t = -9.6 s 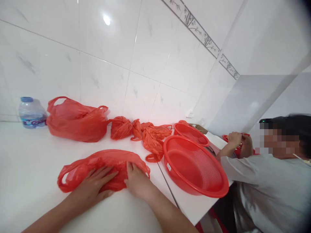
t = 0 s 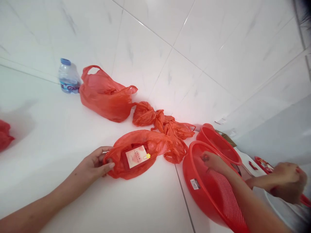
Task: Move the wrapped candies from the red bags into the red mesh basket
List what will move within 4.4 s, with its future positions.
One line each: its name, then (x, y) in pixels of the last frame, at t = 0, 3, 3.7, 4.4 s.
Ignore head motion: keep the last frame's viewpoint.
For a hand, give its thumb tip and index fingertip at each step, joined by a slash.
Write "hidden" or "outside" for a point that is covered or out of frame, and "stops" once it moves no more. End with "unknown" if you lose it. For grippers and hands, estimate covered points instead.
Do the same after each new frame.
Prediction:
open red plastic bag: (136, 154) (133, 154) (131, 151) (147, 146)
dark shiny wrapped candy: hidden (228, 155) (135, 149) hidden
left hand: (116, 162)/(118, 149) (112, 164)/(111, 144) (109, 161)/(104, 138) (141, 130)/(133, 107)
right hand: (204, 159)/(204, 159) (217, 157)/(229, 151) (150, 150)/(153, 143) (161, 150)/(166, 138)

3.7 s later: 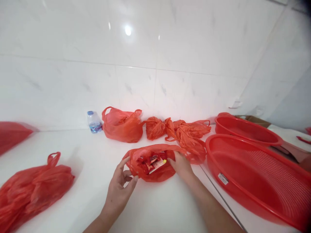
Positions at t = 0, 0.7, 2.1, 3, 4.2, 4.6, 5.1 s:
open red plastic bag: (153, 162) (163, 154) (162, 177) (157, 178) (160, 182) stops
left hand: (137, 174)/(129, 157) (151, 142)/(141, 127) (148, 184)/(159, 165) (148, 179)/(145, 167) (145, 185)/(153, 172) (133, 192)/(141, 178) (159, 182)/(165, 177)
right hand: (170, 158)/(171, 151) (179, 154)/(180, 142) (170, 166)/(167, 158) unknown

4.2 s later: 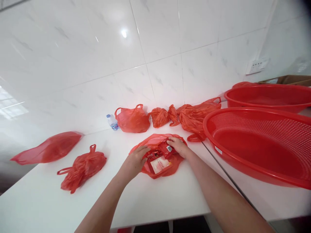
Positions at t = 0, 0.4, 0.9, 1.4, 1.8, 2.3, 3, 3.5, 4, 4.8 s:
open red plastic bag: (158, 156) (160, 157) (155, 154) (150, 152) (148, 151) (151, 149) (146, 149) (141, 147) (149, 150) (144, 146)
red packet with QR code: (166, 150) (166, 151) (164, 148) (159, 148) (158, 147) (161, 147) (153, 148) (153, 142) (161, 146) hidden
left hand: (145, 158)/(151, 149) (136, 161)/(141, 153) (154, 155)/(160, 151) (151, 150)/(152, 140) (152, 155)/(154, 148) (148, 151)/(150, 144) (146, 151)/(150, 145) (143, 146)/(148, 143) (145, 149)/(149, 144) (148, 157)/(150, 141)
right hand: (166, 141)/(165, 142) (165, 148)/(162, 143) (164, 147)/(163, 141) (163, 147)/(160, 142) (164, 150)/(161, 143) (167, 144)/(166, 142) (158, 150)/(155, 147) (160, 143)/(158, 137) (168, 137)/(168, 138) (157, 151)/(153, 149)

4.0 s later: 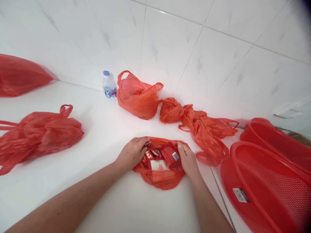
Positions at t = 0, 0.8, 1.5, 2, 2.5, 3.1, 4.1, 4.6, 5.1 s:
cream and pink box with yellow tab: (159, 166) (159, 166) (159, 166) (159, 166) (153, 165) hidden (169, 155) (171, 148) (171, 146)
red candy with pale lettering: (146, 159) (149, 154) hidden hidden (146, 153) (155, 161) stops
dark shiny wrapped candy: (155, 153) (155, 153) (163, 151) (158, 150) (156, 150) stops
small red wrapped candy: (147, 144) (148, 143) (149, 142) (151, 138) stops
left hand: (145, 147)/(151, 142) (145, 160)/(156, 141) (144, 145)/(151, 140) (146, 149)/(153, 151) (146, 148)/(148, 152) (149, 152)/(151, 148) (150, 159)/(153, 162) (155, 163)/(156, 160) (153, 158)/(157, 149)
right hand: (179, 145)/(175, 143) (160, 157)/(155, 150) (169, 151)/(165, 147) (170, 155)/(161, 151) (155, 172)/(150, 156) (163, 161)/(168, 163) (178, 149)/(177, 149) (180, 148)/(182, 147) (178, 149)/(182, 144)

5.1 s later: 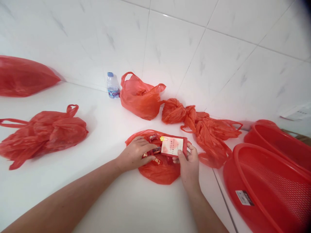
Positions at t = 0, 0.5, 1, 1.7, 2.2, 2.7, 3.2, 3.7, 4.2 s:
cream and pink box with yellow tab: (173, 146) (160, 145) (157, 145) (160, 145) (161, 145) (164, 144) (164, 145) stops
left hand: (155, 157)/(159, 148) (151, 144)/(151, 140) (148, 141)/(152, 136) (154, 148)/(153, 138) (153, 149)/(153, 139) (155, 152)/(155, 139) (154, 152)/(153, 138) (153, 154)/(151, 135) (152, 153)/(150, 134)
right hand: (180, 149)/(184, 144) (163, 157)/(164, 148) (169, 153)/(172, 146) (166, 154)/(167, 157) (167, 153)/(168, 161) unknown

